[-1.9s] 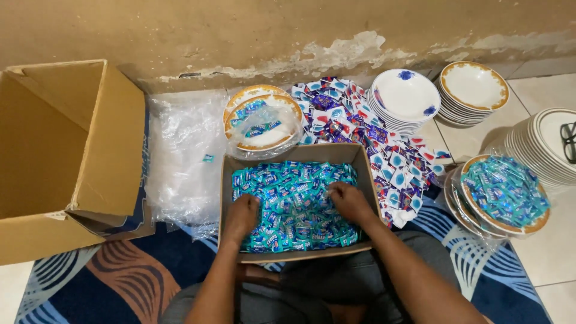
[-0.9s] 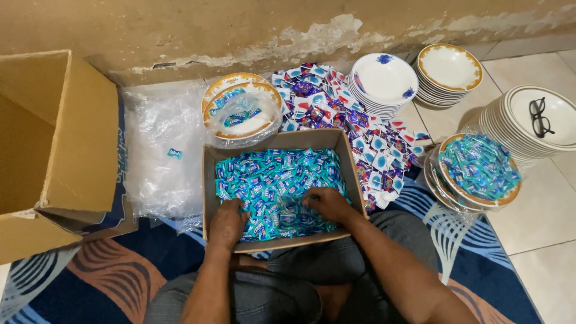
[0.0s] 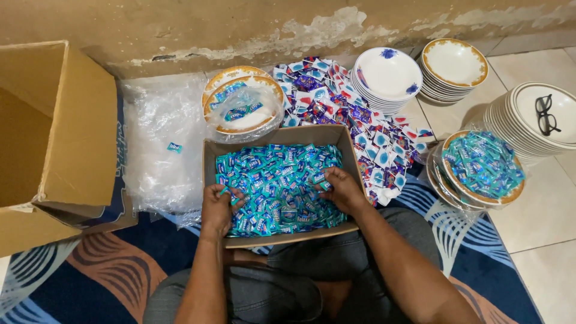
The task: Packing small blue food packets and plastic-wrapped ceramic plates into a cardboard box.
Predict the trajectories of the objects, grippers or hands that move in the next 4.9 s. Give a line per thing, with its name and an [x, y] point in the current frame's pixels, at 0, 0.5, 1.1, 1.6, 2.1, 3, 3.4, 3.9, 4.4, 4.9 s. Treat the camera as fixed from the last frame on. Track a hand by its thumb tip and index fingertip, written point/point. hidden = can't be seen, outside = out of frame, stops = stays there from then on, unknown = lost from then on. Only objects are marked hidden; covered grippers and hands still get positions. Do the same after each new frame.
handful of blue candy packets: [321, 183] [328, 183] [323, 182] [320, 181] [259, 118] hidden hidden hidden hidden hidden
handful of blue candy packets: [229, 195] hidden hidden [240, 196] [234, 115] hidden hidden hidden hidden hidden
handful of blue candy packets: hidden hidden hidden hidden hidden hidden hidden [246, 189] [234, 190] [235, 193]
left hand: [228, 193]/[223, 188] [245, 206]/[246, 201] [251, 204]/[240, 210] [241, 197]/[244, 184] [216, 86]/[229, 95] [247, 186]/[244, 191] [265, 195]/[263, 186] [244, 184]/[246, 185] [237, 186]/[238, 183] [240, 192]/[236, 195]
right hand: [326, 173]/[322, 172] [332, 161]/[328, 172] [313, 195]/[310, 196] [323, 173]/[315, 167] [281, 95]/[263, 101] [302, 189]/[303, 189] [313, 188]/[319, 191] [326, 181]/[321, 171] [311, 194]/[317, 192] [330, 170]/[328, 172]

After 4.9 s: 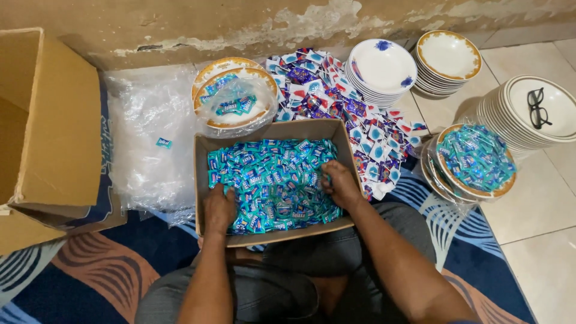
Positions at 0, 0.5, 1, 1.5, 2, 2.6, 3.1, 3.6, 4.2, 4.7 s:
handful of blue candy packets: [227, 191] [228, 191] [228, 192] [233, 190] [230, 186] [225, 114] hidden hidden hidden hidden
handful of blue candy packets: [326, 181] [321, 180] [317, 180] [318, 179] [319, 177] [252, 117] hidden hidden hidden hidden
handful of blue candy packets: hidden hidden hidden hidden hidden hidden hidden hidden [319, 174] [308, 181]
left hand: [232, 190]/[228, 193] [230, 190]/[232, 181] [234, 192]/[231, 192] [221, 183]/[227, 175] [215, 176]/[223, 171] [202, 81]/[215, 89] [214, 159]/[225, 166] [234, 201]/[233, 188] [232, 182]/[229, 175] [216, 180]/[212, 162]
right hand: [324, 167]/[323, 168] [309, 186]/[310, 189] [318, 175]/[311, 169] [304, 191]/[309, 187] [312, 169]/[311, 165] [269, 84]/[253, 100] [303, 143]/[303, 141] [306, 192]/[299, 194] [331, 158]/[316, 159] [304, 184]/[304, 176]

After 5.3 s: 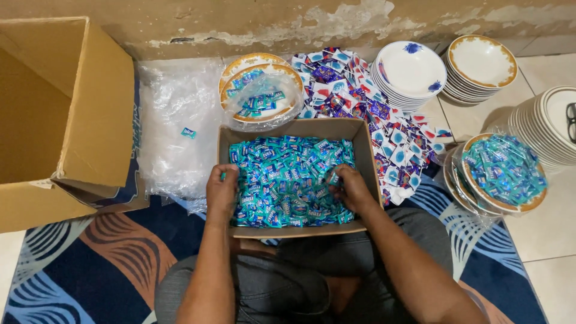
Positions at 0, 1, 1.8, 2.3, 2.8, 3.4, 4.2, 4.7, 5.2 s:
handful of blue candy packets: [334, 179] [330, 183] [338, 182] [314, 198] hidden hidden hidden hidden hidden
handful of blue candy packets: [225, 176] hidden [253, 181] [257, 185] hidden hidden hidden hidden hidden
left hand: [235, 169]/[234, 167] [260, 185]/[255, 189] [248, 173]/[251, 164] [245, 165]/[254, 172] [234, 77]/[248, 90] [259, 203]/[255, 183] [239, 171]/[241, 176] [265, 206]/[264, 197] [216, 168]/[216, 166]
right hand: [336, 169]/[332, 173] [321, 183]/[323, 184] [354, 157]/[322, 165] [305, 181]/[302, 188] [309, 77]/[292, 93] [324, 185]/[318, 161] [339, 163]/[329, 158] [355, 158]/[346, 157] [334, 194]/[340, 185]

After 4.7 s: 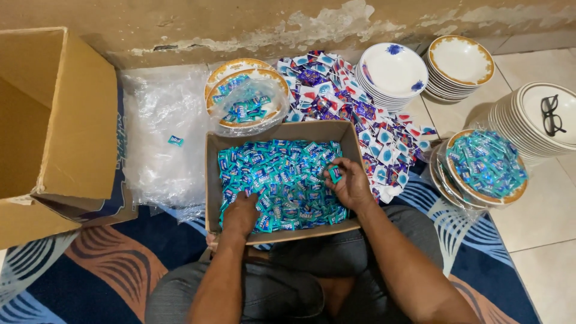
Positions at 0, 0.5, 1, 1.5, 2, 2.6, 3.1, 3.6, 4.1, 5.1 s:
handful of blue candy packets: [335, 174] [332, 175] [329, 177] hidden hidden hidden [323, 182] [281, 140] hidden hidden
handful of blue candy packets: hidden [211, 194] [224, 192] [237, 189] [233, 187] [230, 190] [233, 191] [227, 147] hidden hidden
left hand: [256, 213]/[255, 203] [204, 177]/[204, 174] [245, 207]/[246, 203] [229, 180]/[236, 174] [213, 173]/[231, 168] [212, 175]/[228, 171] [212, 178]/[230, 173] [198, 136]/[215, 137] [213, 98]/[227, 99] [236, 181]/[232, 167]
right hand: [343, 160]/[334, 160] [324, 197]/[330, 187] [338, 161]/[324, 166] [309, 189]/[302, 177] [310, 199]/[309, 191] [319, 203]/[310, 191] [324, 173]/[325, 173] [303, 113]/[274, 121] [309, 85]/[276, 91] [304, 185]/[303, 175]

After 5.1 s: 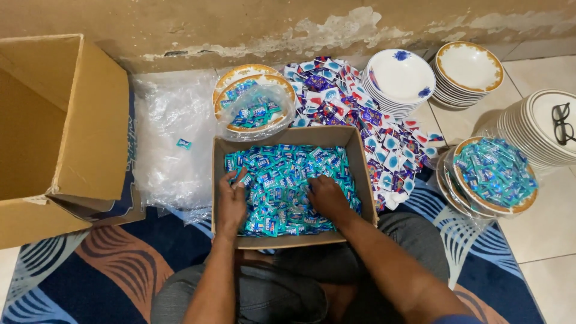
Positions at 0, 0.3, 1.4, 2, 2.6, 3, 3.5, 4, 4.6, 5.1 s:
handful of blue candy packets: [238, 179] [244, 189] [238, 192] [237, 195] [237, 197] [243, 195] [249, 193] [252, 174] hidden hidden
handful of blue candy packets: hidden hidden hidden [326, 177] [314, 191] [319, 189] [328, 181] [305, 179] hidden hidden
left hand: [242, 187]/[239, 174] [237, 185]/[240, 183] [250, 185]/[245, 196] [251, 186]/[238, 196] [220, 176]/[236, 183] [254, 205]/[259, 196] [251, 189]/[250, 183] [225, 161]/[245, 164] [220, 113]/[236, 107] [252, 209]/[256, 206]
right hand: [309, 191]/[309, 181] [306, 193]/[311, 190] [301, 199]/[304, 195] [328, 172]/[328, 170] [309, 197]/[311, 189] [320, 181]/[320, 181] [327, 171]/[325, 169] [318, 159]/[304, 171] [327, 110]/[297, 115] [330, 174]/[328, 172]

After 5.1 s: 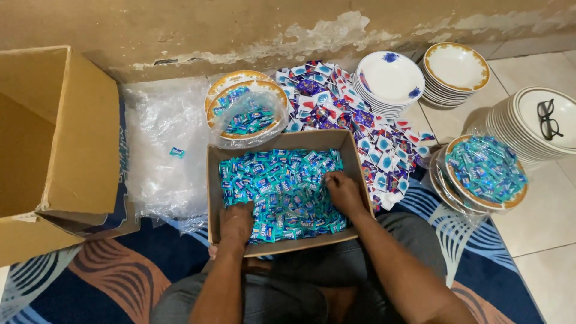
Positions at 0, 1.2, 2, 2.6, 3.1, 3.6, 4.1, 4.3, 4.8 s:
handful of blue candy packets: hidden [331, 189] [322, 192] [325, 191] [328, 191] [294, 171] hidden hidden hidden
handful of blue candy packets: hidden hidden hidden [240, 208] [238, 201] [240, 177] hidden hidden hidden
left hand: [249, 216]/[252, 212] [253, 217]/[259, 212] [267, 223]/[264, 218] [234, 193]/[239, 190] [221, 185]/[234, 181] [209, 167]/[227, 169] [231, 108]/[227, 111] [234, 167]/[241, 172] [248, 211]/[244, 199]
right hand: [325, 178]/[323, 176] [334, 177]/[331, 181] [320, 183]/[324, 185] [323, 194]/[321, 190] [329, 184]/[330, 183] [318, 150]/[291, 156] [310, 103]/[281, 106] [321, 143]/[314, 144] [311, 204]/[309, 203]

